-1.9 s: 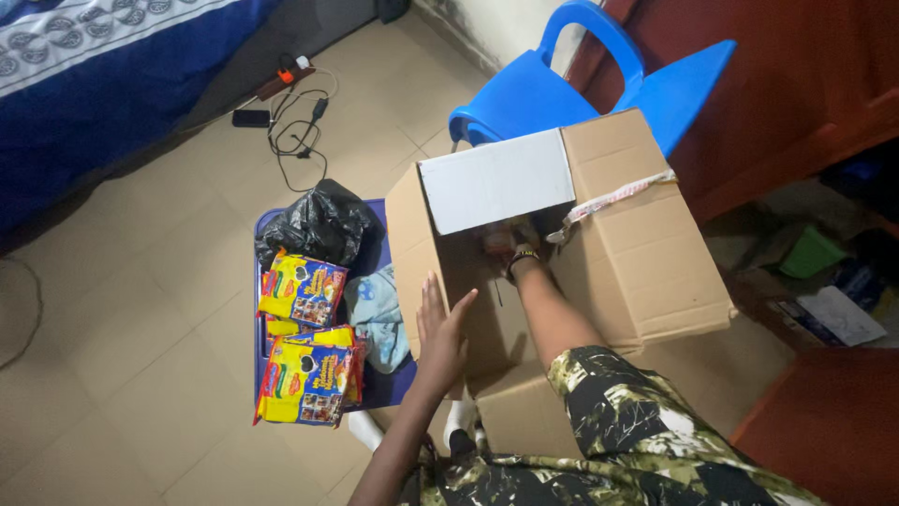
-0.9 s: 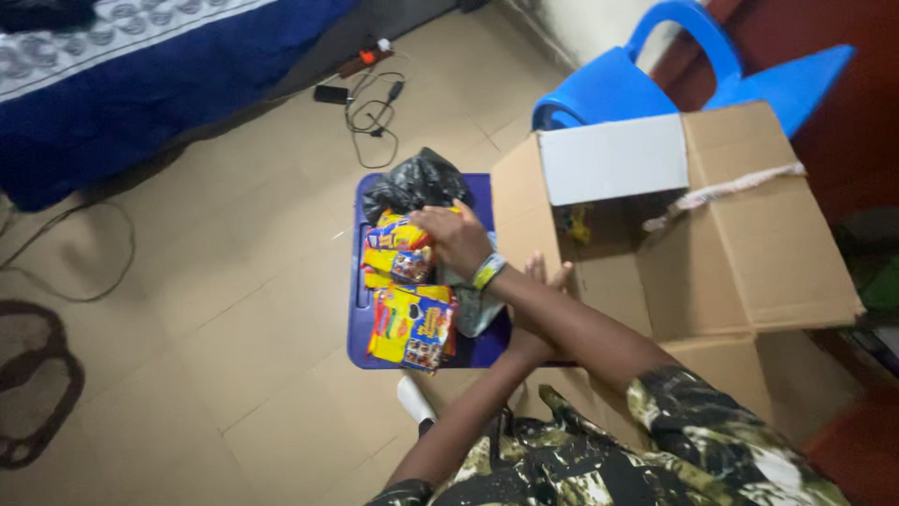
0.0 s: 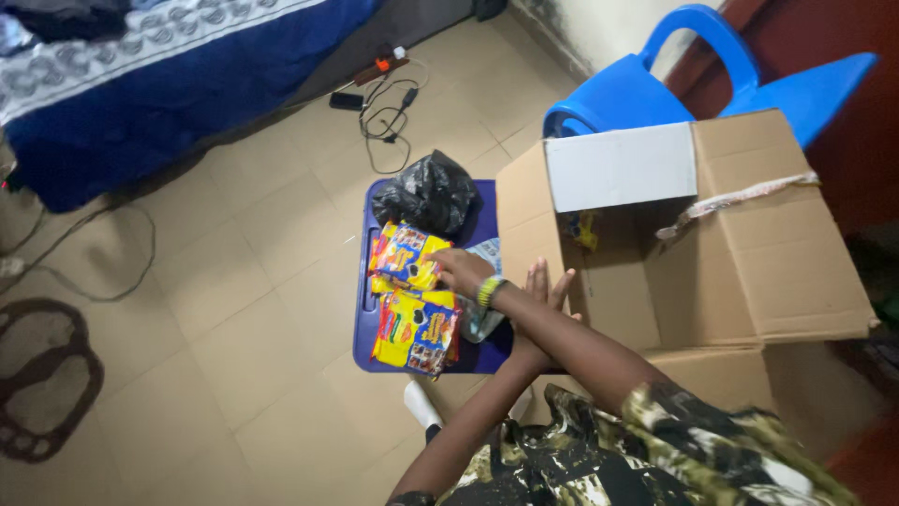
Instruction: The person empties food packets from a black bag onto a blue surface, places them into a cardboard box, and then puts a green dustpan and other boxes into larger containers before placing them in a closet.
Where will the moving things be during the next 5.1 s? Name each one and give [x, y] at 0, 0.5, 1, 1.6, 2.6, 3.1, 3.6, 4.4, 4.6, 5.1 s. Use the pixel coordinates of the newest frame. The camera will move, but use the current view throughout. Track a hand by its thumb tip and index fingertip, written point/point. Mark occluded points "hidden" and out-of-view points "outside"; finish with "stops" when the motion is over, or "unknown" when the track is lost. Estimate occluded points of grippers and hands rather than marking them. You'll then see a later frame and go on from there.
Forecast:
open cardboard box: [657, 267] [657, 267] [657, 267] [657, 267] [657, 267] [657, 267] [667, 215] [644, 196] [660, 204] [620, 146]
yellow and blue noodle packet: [409, 257] [382, 231] [382, 231] [382, 231] hidden hidden hidden hidden hidden hidden
yellow and blue noodle packet: [583, 231] [559, 206] [552, 208] [464, 226] [429, 216] stops
left hand: [583, 317]/[567, 271] [550, 285]/[537, 245] [537, 279]/[523, 238] [555, 319]/[533, 267] [540, 370]/[525, 313] [526, 359]/[514, 324] [525, 321]/[506, 289] [509, 226]/[517, 222] [520, 237]/[526, 233] [507, 216]/[531, 215]
right hand: [443, 273]/[428, 257] [553, 215]/[556, 216] [530, 214]/[536, 213] [509, 223]/[503, 217] [461, 300]/[460, 264] [483, 273]/[489, 247] [619, 268]/[620, 249] [654, 266]/[626, 259] [656, 271]/[627, 263] [721, 214]/[693, 209]

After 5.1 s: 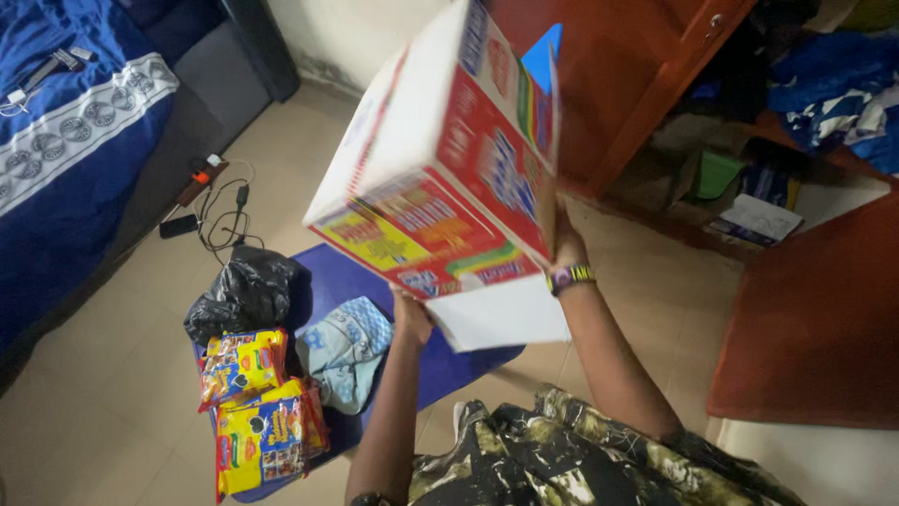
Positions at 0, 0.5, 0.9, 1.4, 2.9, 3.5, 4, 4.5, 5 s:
open cardboard box: [449, 183] [464, 182] [453, 246] [523, 269] stops
yellow and blue noodle packet: [261, 441] [261, 441] [261, 441] [261, 441] [478, 301] [486, 325] [492, 340] stops
yellow and blue noodle packet: hidden hidden hidden hidden [348, 404] [348, 404] [348, 404] [372, 416] [396, 370]
left hand: [391, 285]/[415, 271] [345, 295]/[365, 279] [403, 310]/[373, 308] [370, 357]/[355, 341] [457, 319]/[434, 282] [470, 330]/[431, 303] [490, 330]/[446, 310] [482, 343]/[451, 306] [486, 343]/[456, 319]
right hand: [561, 200]/[542, 203] [433, 255]/[439, 239] [388, 392]/[394, 329] [381, 438]/[371, 420] [475, 282]/[464, 276] [476, 316]/[469, 311] [376, 377]/[383, 364] [380, 391]/[397, 390] [405, 345]/[405, 344]

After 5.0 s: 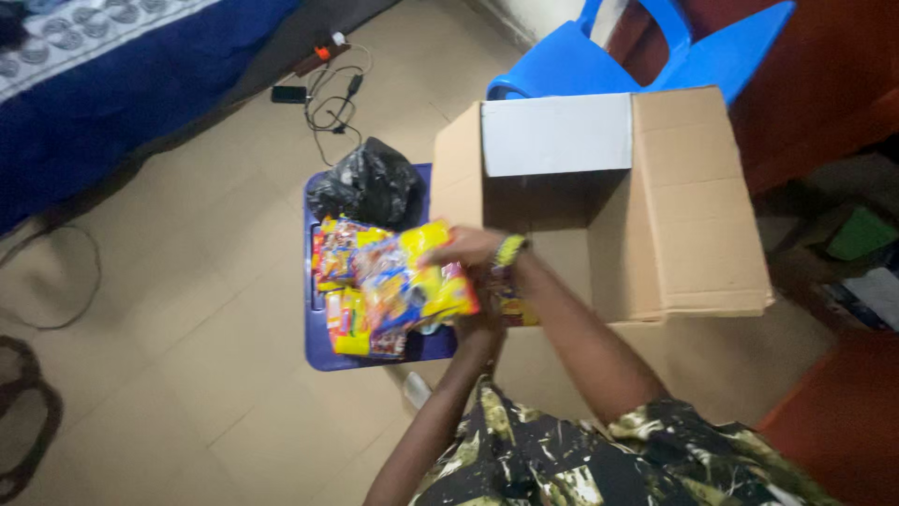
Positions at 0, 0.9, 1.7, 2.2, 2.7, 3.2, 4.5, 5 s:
yellow and blue noodle packet: [414, 277] [551, 278] [535, 295] stops
yellow and blue noodle packet: [364, 325] [364, 325] [364, 325] [361, 311] [352, 303] [485, 256] [467, 295] [467, 295]
yellow and blue noodle packet: hidden hidden hidden hidden hidden [332, 328] [332, 328] [349, 313]
left hand: [497, 294]/[478, 260] [459, 284]/[443, 246] [463, 291]/[444, 252] [482, 290]/[449, 261] [476, 290]/[445, 259] [449, 303]/[429, 274] [462, 300]/[437, 269] [478, 291]/[446, 256]
right hand: [423, 263]/[422, 262] [530, 266]/[529, 259] [500, 236]/[506, 228] [367, 299]/[380, 300] [356, 293]/[367, 293] [489, 241]/[481, 222] [433, 238]/[446, 244] [348, 306]/[375, 285]

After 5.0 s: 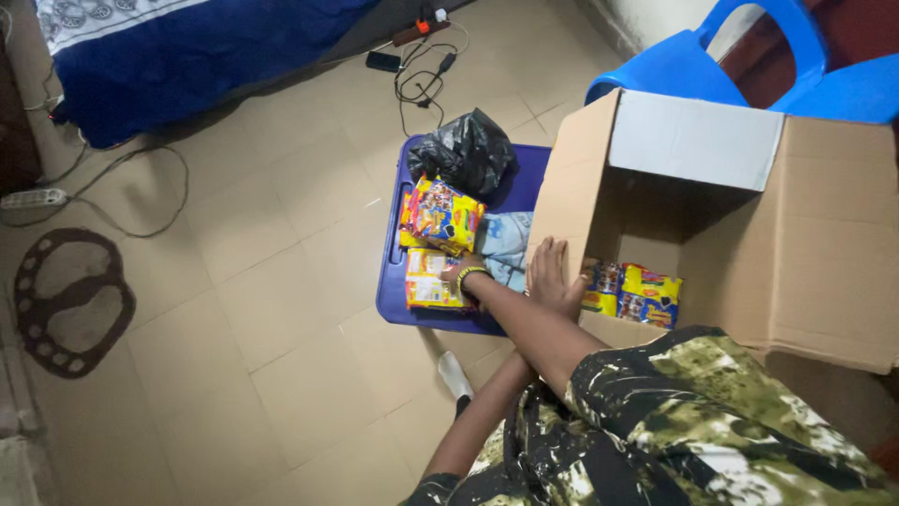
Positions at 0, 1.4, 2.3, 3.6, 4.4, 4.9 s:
yellow and blue noodle packet: [437, 280] [600, 220] [600, 297] [636, 278] stops
yellow and blue noodle packet: hidden [421, 280] [421, 280] [431, 280] [581, 212] [556, 263]
left hand: [585, 278]/[559, 239] [530, 269]/[514, 235] [535, 269]/[520, 233] [566, 276]/[545, 240] [546, 284]/[533, 257] [540, 276]/[531, 234]
right hand: [433, 274]/[459, 261] [623, 248]/[624, 220] [581, 271]/[575, 253] [438, 281]/[489, 272] [602, 249]/[589, 229] [566, 263]/[558, 236]

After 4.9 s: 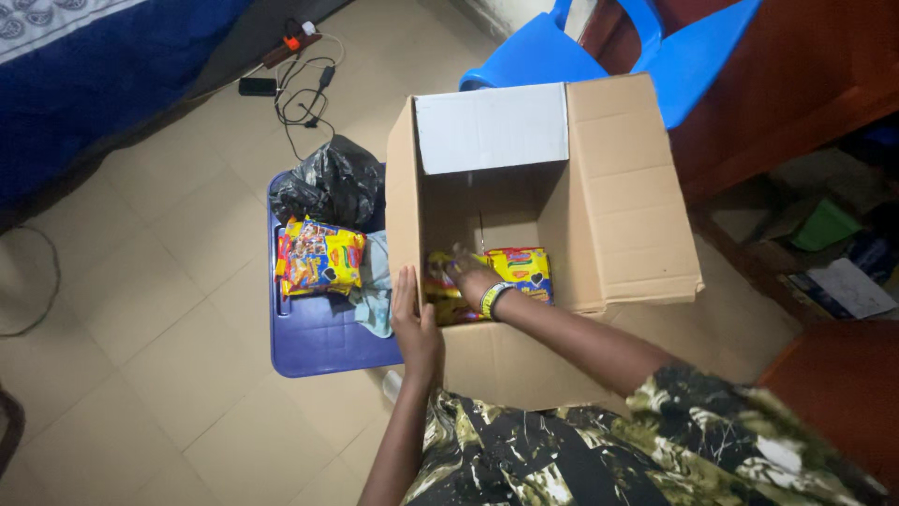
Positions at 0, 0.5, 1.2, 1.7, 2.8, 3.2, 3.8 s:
yellow and blue noodle packet: hidden hidden hidden [347, 242] [328, 256] [485, 223] [524, 284]
yellow and blue noodle packet: [320, 259] [320, 259] [336, 251] [319, 318] [333, 340] stops
left hand: [427, 309]/[409, 268] [432, 313]/[413, 270] [462, 296]/[425, 264] [453, 296]/[423, 257] [462, 297]/[431, 261] [426, 309]/[406, 270] [430, 311]/[411, 269]
right hand: [468, 274]/[455, 248] [456, 283]/[459, 263] [358, 249]/[380, 239] [339, 308]/[340, 309] [344, 250]/[347, 268] [529, 204]/[514, 195] [526, 253]/[523, 247]

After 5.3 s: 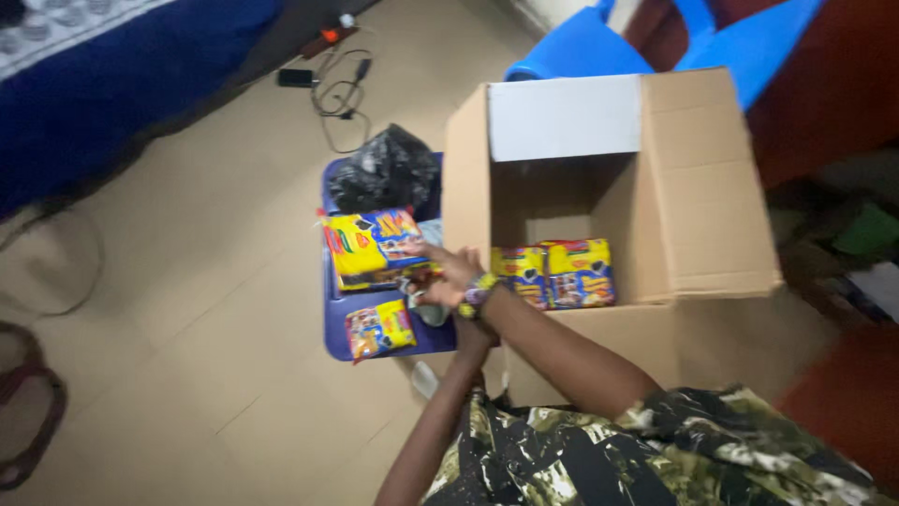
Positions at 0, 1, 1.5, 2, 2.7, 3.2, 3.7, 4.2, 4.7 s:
yellow and blue noodle packet: [379, 329] [379, 329] [379, 329] [379, 329] [379, 329] [379, 329] [379, 329] [365, 332] [482, 216]
yellow and blue noodle packet: [375, 243] [509, 277] stops
yellow and blue noodle packet: [372, 278] [372, 278] [365, 263] [376, 278] [558, 220] [560, 278] [568, 275] stops
left hand: [504, 291]/[487, 267] [480, 298]/[462, 255] [492, 286]/[473, 257] [508, 282]/[482, 251] [473, 292]/[453, 249] [478, 298]/[460, 255] [495, 286]/[466, 251] [478, 295]/[454, 248] [463, 290]/[443, 246]
right hand: [418, 249]/[410, 260] [513, 258]/[500, 233] [380, 253]/[365, 234] [394, 289]/[383, 242] [568, 224]/[575, 170] [569, 274]/[561, 247] [368, 322]/[362, 304] [371, 336]/[351, 298] [485, 229]/[489, 204]

